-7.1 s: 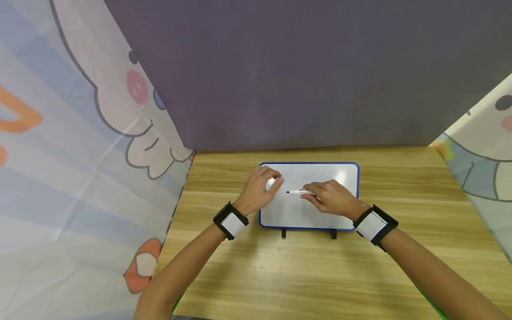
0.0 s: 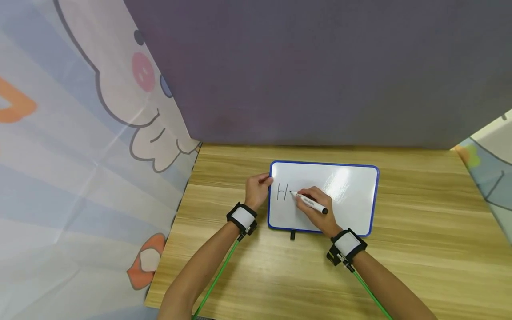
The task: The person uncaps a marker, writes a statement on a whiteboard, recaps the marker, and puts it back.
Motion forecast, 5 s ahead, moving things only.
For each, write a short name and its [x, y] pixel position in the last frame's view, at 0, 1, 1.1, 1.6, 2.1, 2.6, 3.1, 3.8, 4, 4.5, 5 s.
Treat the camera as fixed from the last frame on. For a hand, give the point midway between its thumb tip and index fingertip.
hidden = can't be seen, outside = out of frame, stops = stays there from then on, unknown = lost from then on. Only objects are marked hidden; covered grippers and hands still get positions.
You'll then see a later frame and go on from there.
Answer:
white marker pen: [310, 203] [309, 206] [312, 207] [318, 202] [315, 199] [315, 200] [315, 206] [321, 199] [321, 198] [320, 201] [320, 208]
right hand: [300, 199] [298, 203] [301, 203] [306, 199] [305, 196] [305, 196] [305, 204] [311, 195] [311, 194] [309, 197] [310, 205]

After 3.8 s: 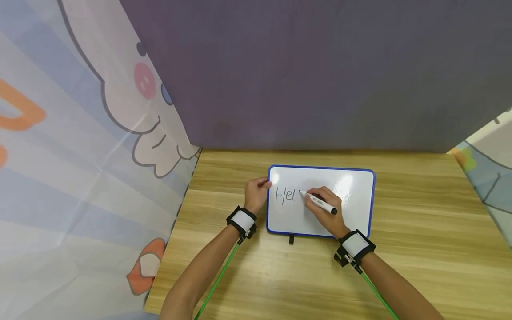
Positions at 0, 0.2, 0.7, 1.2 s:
right hand: [309, 198] [309, 197] [307, 200] [308, 209]

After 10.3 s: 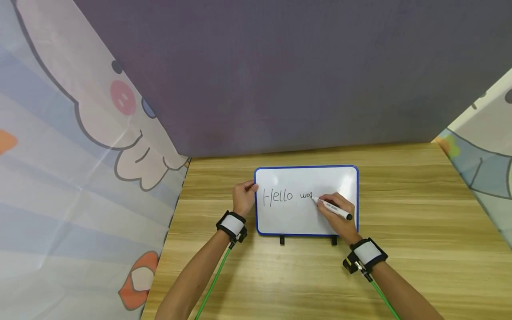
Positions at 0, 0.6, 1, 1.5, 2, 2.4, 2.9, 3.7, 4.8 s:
white marker pen: [332, 208] [334, 204] [336, 202] [336, 202] [337, 208] [342, 204] [341, 202] [342, 205] [343, 206]
right hand: [321, 203] [324, 199] [326, 197] [326, 198] [327, 204] [331, 198] [331, 197] [331, 201] [333, 201]

